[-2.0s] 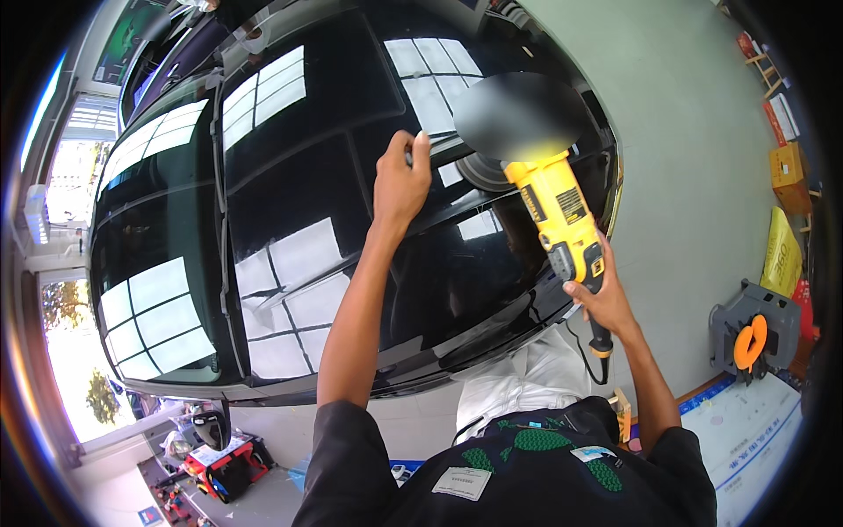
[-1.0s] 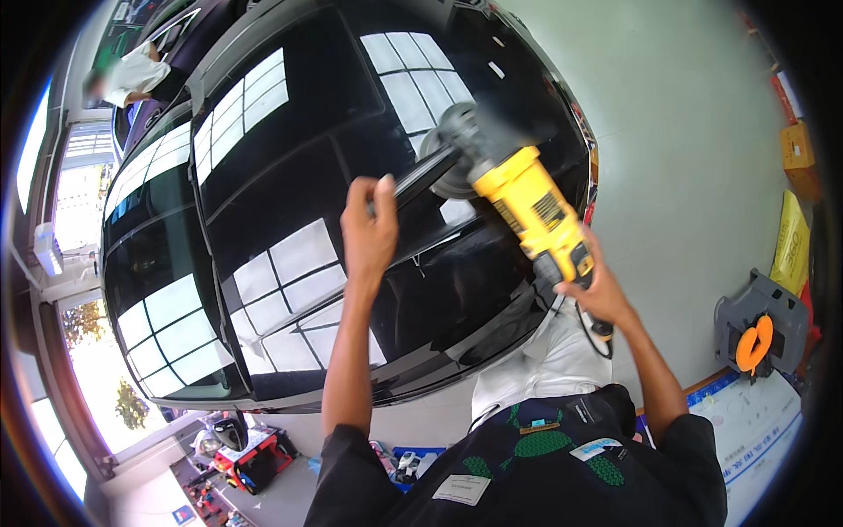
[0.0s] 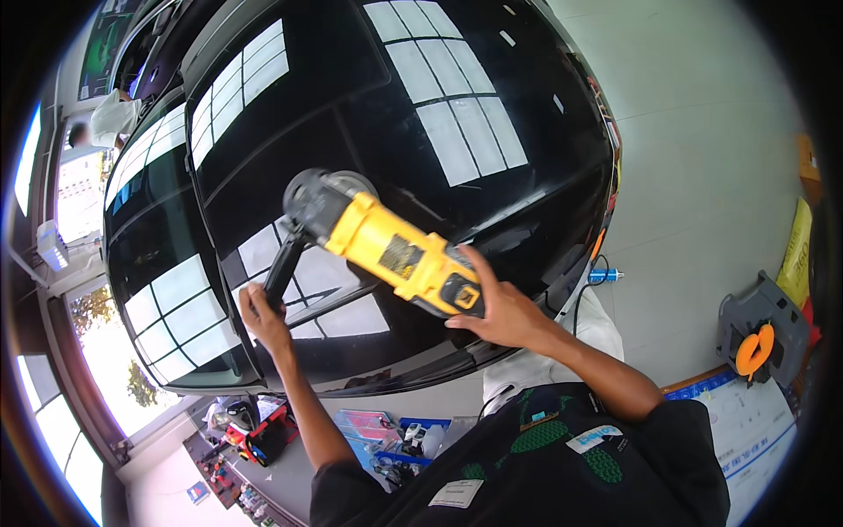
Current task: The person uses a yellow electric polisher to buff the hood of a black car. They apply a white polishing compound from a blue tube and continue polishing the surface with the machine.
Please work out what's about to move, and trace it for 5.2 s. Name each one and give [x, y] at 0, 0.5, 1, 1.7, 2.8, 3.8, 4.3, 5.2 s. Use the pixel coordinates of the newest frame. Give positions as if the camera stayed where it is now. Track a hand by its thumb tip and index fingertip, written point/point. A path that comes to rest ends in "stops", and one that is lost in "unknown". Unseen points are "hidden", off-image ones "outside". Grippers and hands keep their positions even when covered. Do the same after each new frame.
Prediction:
yellow electric polisher: [389, 249] [556, 156] [358, 226] [456, 72] [578, 109] [624, 182] [517, 256] [403, 504]
left hand: [251, 283]/[265, 290] [412, 134]/[400, 142] [229, 296]/[248, 286] [270, 82]/[292, 86] [413, 41]/[420, 62] [481, 105]/[484, 134] [330, 246]/[341, 272] outside
right hand: [456, 324]/[471, 245] [587, 260]/[613, 199] [435, 301]/[444, 215] [515, 163]/[546, 108] [600, 210]/[631, 168] [619, 280]/[647, 237] [546, 344]/[581, 274] [476, 492]/[442, 460]

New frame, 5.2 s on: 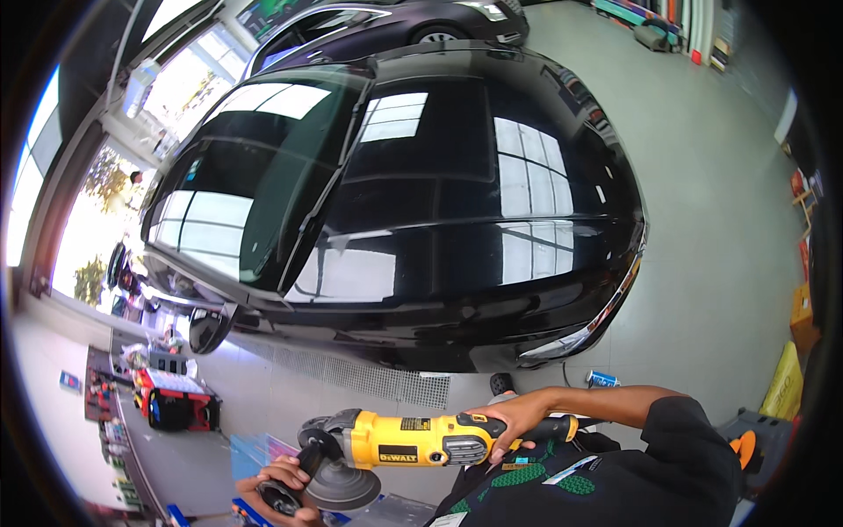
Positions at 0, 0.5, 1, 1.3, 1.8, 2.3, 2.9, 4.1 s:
yellow electric polisher: [406, 441] [447, 484] [490, 428] [495, 417] [501, 431] [473, 451] [368, 454] [363, 432]
blue polishing compound tube: [602, 379] [602, 379] [602, 379] [602, 379] [606, 391] [657, 398] [477, 260] [318, 224]
left hand: [309, 515]/[257, 471] [407, 514]/[400, 515] [467, 444]/[452, 441] [483, 415]/[476, 409] [483, 412]/[482, 404] [461, 499]/[465, 491] [362, 489]/[359, 480] [359, 456]/[360, 447]
right hand: [497, 461]/[454, 428] [508, 487]/[469, 471] [593, 434]/[593, 434] [590, 389]/[583, 401] [586, 396]/[597, 400] [642, 414]/[655, 394] [515, 278]/[486, 231] [314, 216]/[297, 215]

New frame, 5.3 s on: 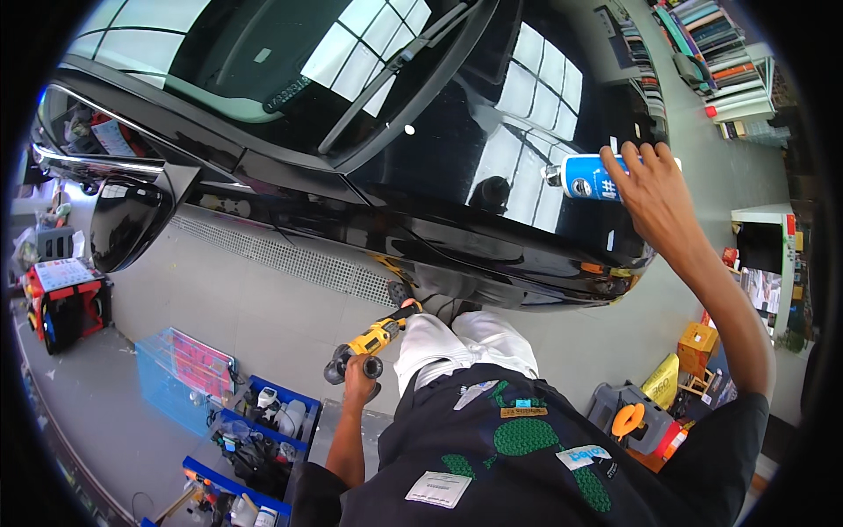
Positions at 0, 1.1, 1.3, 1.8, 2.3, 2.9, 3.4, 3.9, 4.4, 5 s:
yellow electric polisher: [373, 339] [388, 345] [392, 345] [398, 344] [397, 343] [401, 347] [398, 342] [393, 342] [391, 337] [418, 346]
blue polishing compound tube: [606, 178] [649, 208] [654, 203] [663, 241] [655, 204] [676, 248] [643, 271] [659, 264] [640, 281] [639, 354]
left hand: [370, 367]/[371, 360] [382, 373]/[383, 364] [385, 373]/[386, 365] [388, 371]/[388, 364] [389, 368]/[390, 361] [391, 373]/[390, 367] [394, 361]/[392, 356] [385, 358]/[385, 353] [382, 359]/[384, 351] [402, 383]/[404, 377]
right hand: [636, 185]/[611, 150] [661, 215]/[654, 191] [663, 210]/[657, 188] [667, 244]/[663, 228] [659, 206]/[654, 191] [674, 246]/[675, 240] [637, 271]/[634, 248] [648, 283]/[665, 250] [620, 288]/[627, 273] [607, 354]/[613, 351]

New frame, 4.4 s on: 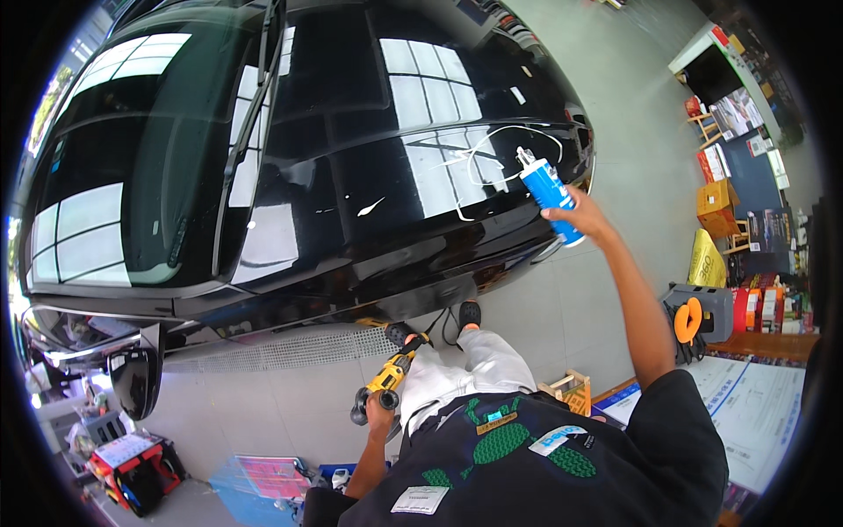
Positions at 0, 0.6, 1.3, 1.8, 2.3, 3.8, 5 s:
yellow electric polisher: [389, 377] [414, 374] [453, 356] [459, 366] [489, 398] [473, 214] [438, 231]
blue polishing compound tube: [551, 200] [613, 281] [550, 309] [559, 302] stops
left hand: [389, 400]/[388, 392] [414, 413]/[412, 407] [471, 404]/[474, 397] [464, 413]/[468, 405] [545, 454]/[546, 438] [331, 181]/[319, 201] [293, 241]/[301, 245]
right hand: [550, 218]/[556, 197] [605, 283]/[613, 275] [537, 310]/[546, 315] [522, 347]/[526, 335] [520, 385]/[491, 379] [535, 321]/[549, 265] [511, 318]/[527, 259]

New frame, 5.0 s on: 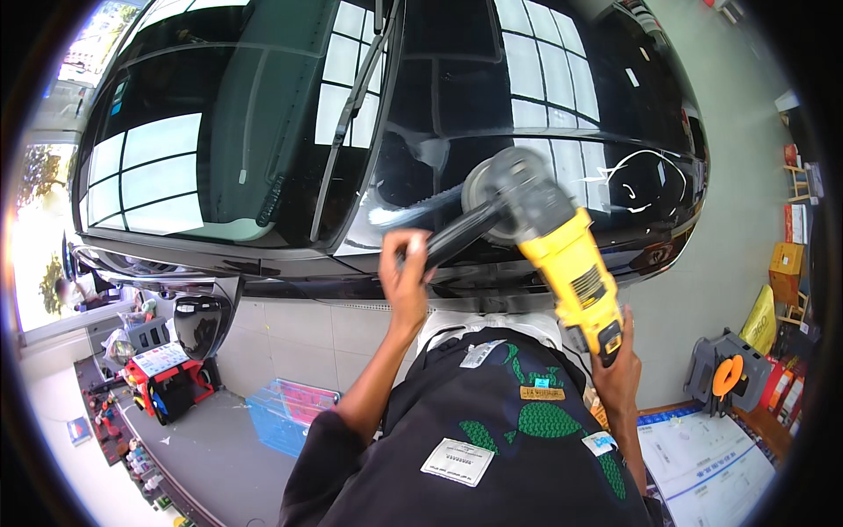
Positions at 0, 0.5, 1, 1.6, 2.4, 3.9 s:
yellow electric polisher: [564, 261] [557, 303] [670, 246] [504, 266] [457, 255] [589, 225]
left hand: [414, 239]/[421, 242] [415, 283]/[422, 276] [605, 142]/[599, 153] [343, 243]/[361, 232] [288, 263]/[313, 255] [451, 187]/[460, 187]
right hand: [596, 352]/[629, 305] [582, 392]/[617, 348] [646, 335]/[678, 302] [548, 369]/[573, 305] [536, 358]/[552, 287] [611, 325]/[633, 271]

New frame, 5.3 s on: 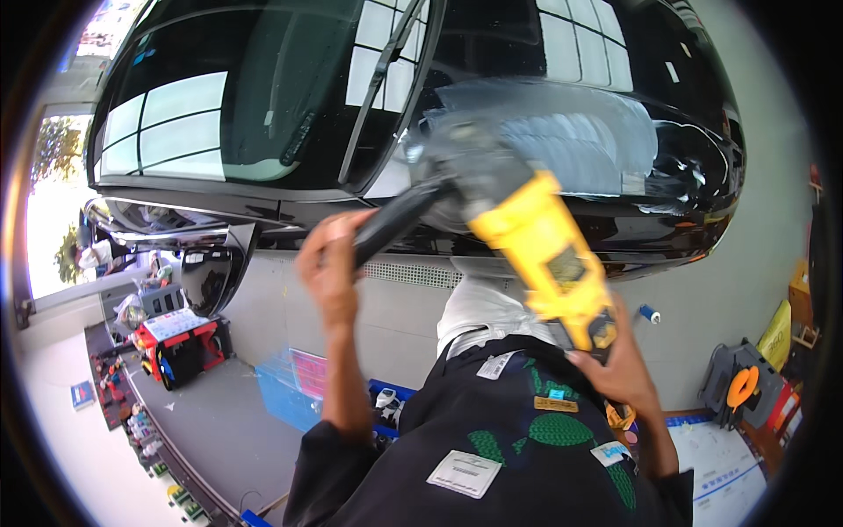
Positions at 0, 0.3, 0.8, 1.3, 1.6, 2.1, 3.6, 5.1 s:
yellow electric polisher: [533, 244] [488, 261] [690, 257] [531, 247] [658, 239] [710, 271] [685, 273] [698, 188]
left hand: [344, 219]/[368, 213] [303, 271]/[326, 259] [611, 156]/[605, 163] [339, 215]/[360, 214] [543, 158]/[534, 161] [679, 203]/[671, 202] [671, 302]/[657, 291] [632, 158]/[615, 161]
right hand: [577, 354]/[610, 290] [554, 362]/[578, 295] [664, 354]/[699, 316] [580, 358]/[612, 286] [658, 343]/[685, 291] [682, 353]/[709, 318] [683, 324]/[695, 285] [720, 274]/[725, 219]

